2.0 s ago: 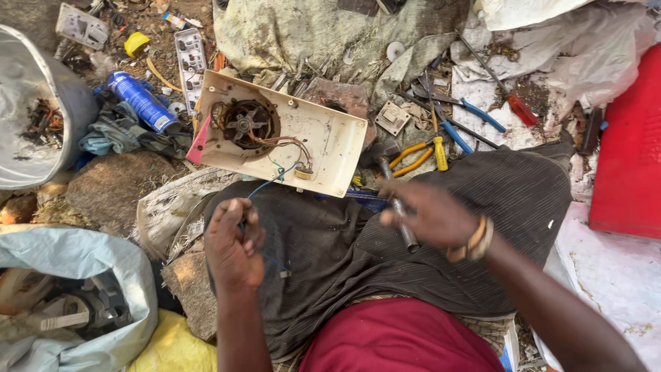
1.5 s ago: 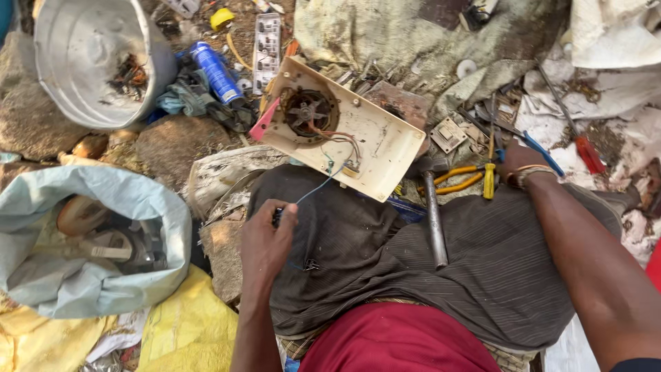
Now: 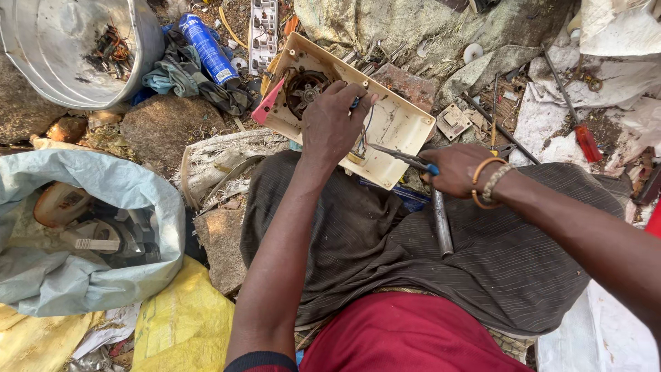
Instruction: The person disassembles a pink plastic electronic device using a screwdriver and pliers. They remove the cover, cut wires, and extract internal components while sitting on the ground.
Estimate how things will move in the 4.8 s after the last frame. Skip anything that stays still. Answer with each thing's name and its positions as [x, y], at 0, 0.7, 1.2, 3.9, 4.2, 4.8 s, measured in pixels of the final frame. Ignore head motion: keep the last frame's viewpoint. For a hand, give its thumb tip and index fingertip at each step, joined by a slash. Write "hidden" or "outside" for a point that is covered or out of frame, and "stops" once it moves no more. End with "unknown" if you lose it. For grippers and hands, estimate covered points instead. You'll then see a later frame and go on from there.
blue-handled tin snips: [415, 161] [398, 152] [396, 159] [535, 159] stops
yellow-handled pliers: hidden hidden hidden [530, 154] [541, 133] [520, 126]
left hand: [375, 95]/[363, 95] [384, 100]/[375, 101] [365, 98]/[361, 101] unknown
right hand: [433, 180]/[425, 158] [419, 171]/[443, 170] [427, 179]/[436, 171] [545, 138]/[540, 133] [615, 130]/[590, 127] [543, 137]/[534, 130]

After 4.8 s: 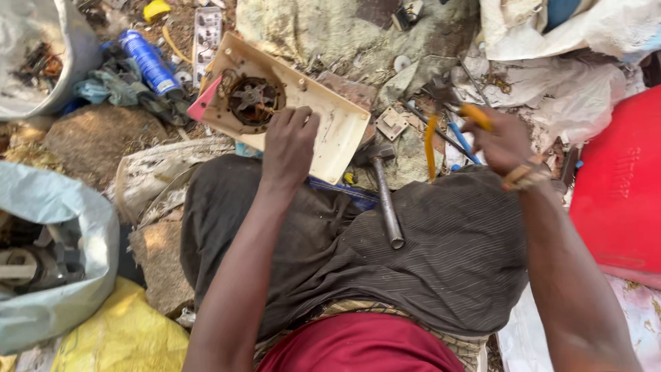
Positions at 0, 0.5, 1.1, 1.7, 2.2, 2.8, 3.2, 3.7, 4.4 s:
blue-handled tin snips: [458, 132] [470, 104] [489, 71] [338, 193] [312, 199] [311, 183] [375, 133] [461, 127] [444, 132]
yellow-handled pliers: [446, 119] [415, 150] stops
short brown wire: hidden [265, 140] [267, 151] [259, 154] [250, 154] [255, 165] hidden hidden hidden
left hand: [308, 126]/[314, 118] [271, 166]/[263, 161] [272, 172]/[273, 172] [259, 173]/[262, 173] [247, 173]/[254, 175] [256, 186]/[258, 182] [297, 218]/[295, 215] outside [299, 139]/[295, 144]
right hand: [467, 127]/[460, 123] [450, 137]/[454, 129] [496, 86]/[491, 88] [349, 204]/[330, 182] [318, 204]/[310, 193] [316, 203]/[309, 197] [353, 159]/[359, 137] [439, 138]/[464, 121] [431, 146]/[433, 131]

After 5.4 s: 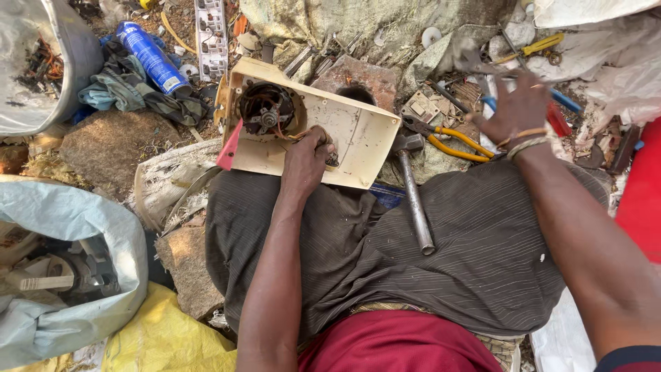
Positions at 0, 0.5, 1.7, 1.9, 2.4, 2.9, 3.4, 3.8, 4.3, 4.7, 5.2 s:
blue-handled tin snips: [511, 91] [494, 88] stops
yellow-handled pliers: [449, 139] [440, 141] [368, 193] [362, 190] [351, 177] [387, 190] [382, 187] [376, 186] [393, 198] [384, 184] [388, 178]
left hand: [331, 145]/[326, 145] [326, 131]/[327, 138] [334, 139]/[334, 139] [336, 139]/[336, 140] [339, 138]/[338, 145] [331, 132]/[334, 133] [331, 127]/[330, 130] [329, 129]/[331, 130] [335, 131]/[335, 127] [333, 128]/[342, 126] [332, 128]/[344, 127]
right hand: [461, 119]/[493, 72] [453, 137]/[464, 135] [396, 213]/[399, 177] [394, 207]/[390, 171] [410, 192]/[377, 163] [400, 199]/[396, 176] [401, 204]/[398, 173] [401, 206]/[393, 174] [400, 204]/[400, 191] [400, 202]/[398, 171] [402, 195]/[408, 183]

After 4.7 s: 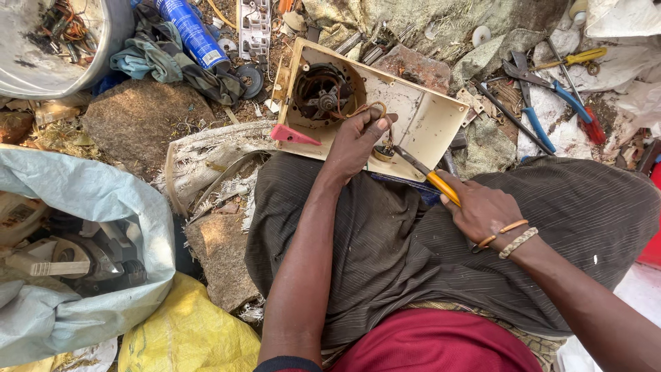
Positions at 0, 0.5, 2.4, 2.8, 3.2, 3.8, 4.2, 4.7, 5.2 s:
blue-handled tin snips: [537, 95] [537, 95] [571, 54] [499, 154] [405, 215] [421, 207] [487, 223] [552, 153] [473, 209]
yellow-handled pliers: [434, 179] [432, 174] [470, 150] stops
tan wire: hidden hidden [342, 193] [346, 191] [349, 196] [369, 208] [423, 240] hidden hidden
left hand: [386, 119]/[391, 117] [387, 118]/[393, 118] [350, 232]/[359, 225] [354, 231]/[365, 227] [359, 231]/[369, 228] [381, 245]/[382, 232] [417, 257]/[420, 254] [96, 141]/[103, 158] [434, 193]/[445, 202]
right hand: [445, 199]/[441, 168] [444, 192]/[447, 180] [552, 78]/[582, 56] [493, 194]/[456, 151] [411, 230]/[389, 206] [427, 232]/[400, 199] [490, 266]/[420, 218] [529, 199]/[486, 146] [499, 247]/[422, 221]

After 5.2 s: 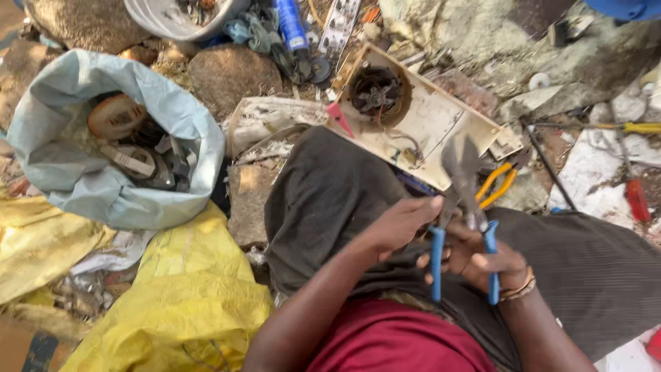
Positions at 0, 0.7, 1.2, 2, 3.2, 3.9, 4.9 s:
blue-handled tin snips: [463, 207] [523, 189] [480, 193] [423, 213] [406, 200] [400, 190] [445, 186]
reddish wire: hidden hidden [366, 161] [362, 164] [354, 158] [355, 169] [353, 173]
left hand: [443, 201]/[452, 216] [408, 146]/[410, 146] [360, 191]/[369, 178] [348, 187]/[346, 180] [341, 180]/[350, 174] [350, 192]/[356, 184] [385, 201]/[383, 190]
right hand: [484, 260]/[425, 225] [516, 224]/[479, 184] [471, 225]/[446, 195] [428, 248]/[408, 221] [412, 224]/[391, 208] [400, 211]/[383, 198] [410, 232]/[408, 195]

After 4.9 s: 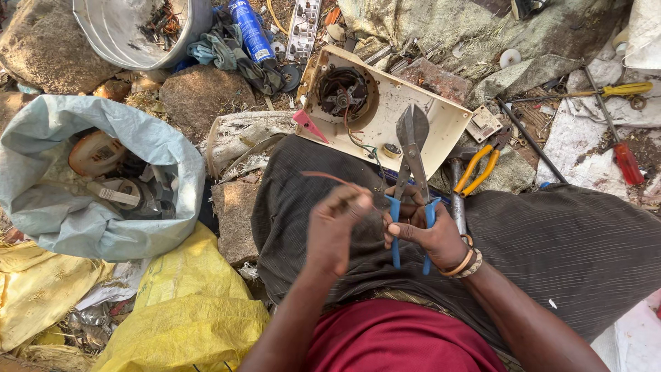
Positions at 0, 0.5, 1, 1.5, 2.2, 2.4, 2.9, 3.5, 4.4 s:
blue-handled tin snips: [412, 181] [418, 175] [446, 159] [450, 163] [389, 205] [376, 192] [527, 126] [541, 129] [541, 129]
dark gray wire: [378, 163] [378, 163] [378, 163] [371, 152] [347, 178] [346, 180] [348, 177] [365, 182] [388, 201]
left hand: [364, 201]/[361, 190] [382, 207]/[389, 197] [170, 74]/[143, 58] [392, 163]/[376, 162] [350, 200]/[356, 201] [351, 205]/[357, 200] [353, 211]/[362, 202] [387, 209]/[392, 203] [371, 200]/[373, 190]
right hand: [392, 229]/[387, 192] [396, 216]/[398, 185] [430, 192]/[422, 164] [439, 197]/[428, 168] [391, 226]/[381, 207] [381, 209]/[372, 193] [505, 145]/[514, 137] [401, 211]/[387, 209] [408, 216]/[399, 205]

